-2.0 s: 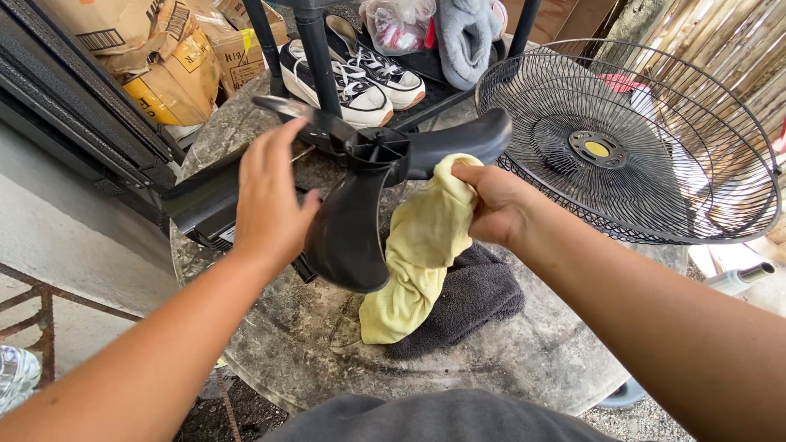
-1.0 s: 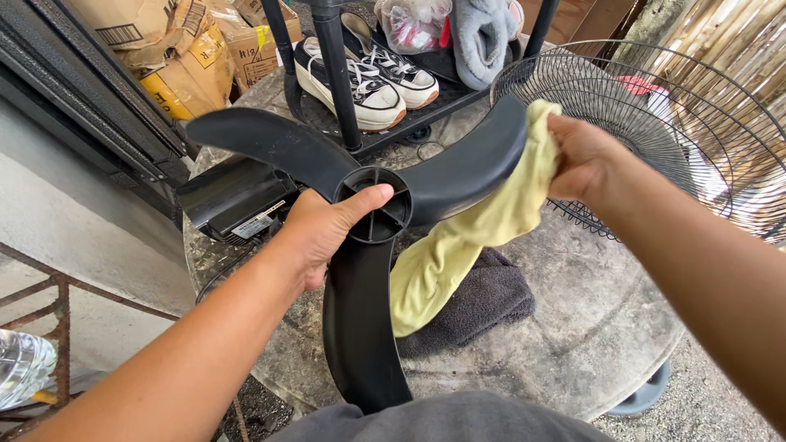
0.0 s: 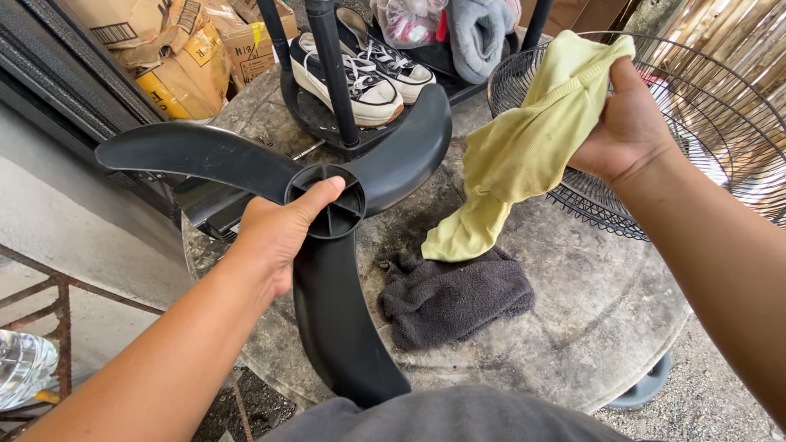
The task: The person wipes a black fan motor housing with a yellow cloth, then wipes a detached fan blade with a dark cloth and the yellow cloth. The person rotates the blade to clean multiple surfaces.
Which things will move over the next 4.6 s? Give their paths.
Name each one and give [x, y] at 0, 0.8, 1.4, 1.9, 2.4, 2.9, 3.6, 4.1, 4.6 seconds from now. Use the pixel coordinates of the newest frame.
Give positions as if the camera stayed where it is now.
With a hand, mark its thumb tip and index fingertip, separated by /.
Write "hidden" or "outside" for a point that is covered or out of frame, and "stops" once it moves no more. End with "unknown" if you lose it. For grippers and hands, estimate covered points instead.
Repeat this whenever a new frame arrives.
black three-blade fan propeller: [325, 203] [343, 204] [320, 128] [324, 132] [351, 175] [345, 178] [355, 139] [416, 102] [376, 148]
yellow cloth: [528, 141] [416, 228] [446, 215] [412, 176] [379, 154] [368, 162] [472, 207] [427, 155] [409, 199]
left hand: [336, 183]/[329, 201] [355, 183]/[351, 203] [314, 92]/[331, 111] [298, 99]/[332, 116] [318, 141]/[358, 156] [311, 147]/[337, 158] [361, 115]/[358, 120] [329, 139]/[428, 177] [366, 112]/[367, 122]
right hand: [625, 48]/[547, 55] [408, 202]/[384, 199] [387, 229]/[370, 229] [416, 119]/[386, 138] [366, 197]/[366, 176] [365, 209]/[386, 196] [455, 165]/[427, 182] [422, 150]/[404, 154] [412, 201]/[398, 210]

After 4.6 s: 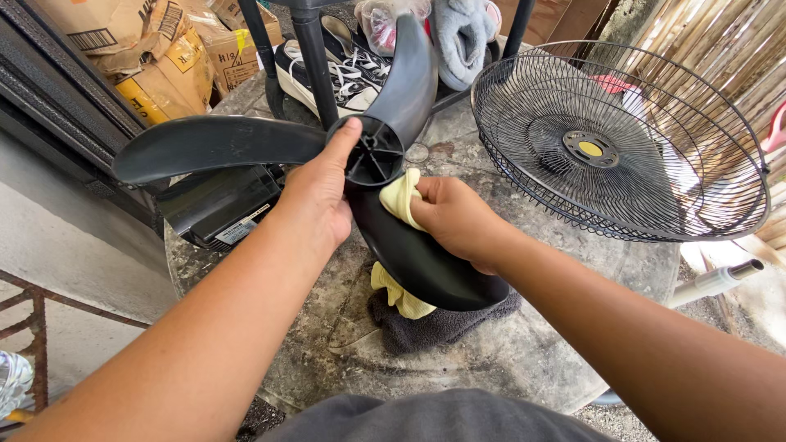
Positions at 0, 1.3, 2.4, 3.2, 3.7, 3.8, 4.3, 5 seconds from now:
black three-blade fan propeller: [366, 152] [412, 198] [372, 181] [348, 159] [350, 165] [356, 166] [358, 159] [359, 195]
yellow cloth: [400, 203] [558, 221] [433, 206] [470, 157] [413, 217] [424, 207] [443, 179] [473, 180]
left hand: [355, 116]/[357, 126] [329, 134]/[393, 192] [354, 165]/[372, 197] [336, 149]/[349, 162] [342, 155]/[351, 160] [347, 155]/[354, 157] [368, 168]/[345, 143] [371, 205]/[344, 188]
right hand: [403, 204]/[389, 214] [570, 146]/[549, 157] [443, 159]/[426, 156] [524, 69]/[495, 73] [444, 160]/[431, 164] [452, 150]/[441, 150] [432, 135]/[431, 127] [498, 116]/[488, 126]

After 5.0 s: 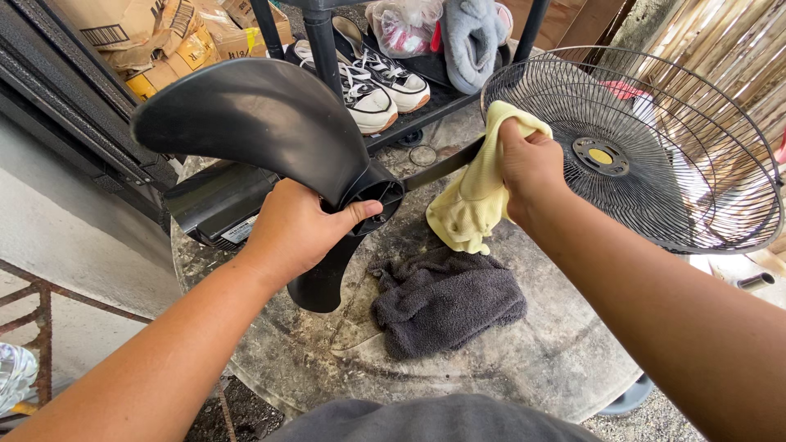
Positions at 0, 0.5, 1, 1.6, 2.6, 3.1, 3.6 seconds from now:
black three-blade fan propeller: [366, 199] [377, 174] [374, 185] [308, 229] [360, 181] [361, 190] [367, 199]
yellow cloth: [479, 184] [417, 213] [437, 210] [487, 169] [410, 220] [423, 224] [415, 239]
left hand: [378, 209]/[352, 192] [404, 189]/[382, 168] [387, 198]/[360, 181] [316, 225]/[299, 215] [374, 202]/[340, 187] [368, 188]/[348, 187] [377, 190]/[356, 189]
right hand: [506, 121]/[495, 130] [430, 164]/[423, 168] [439, 146]/[436, 151] [562, 90]/[483, 101] [418, 154]/[390, 185] [423, 171]/[418, 171] [400, 177]/[400, 178]

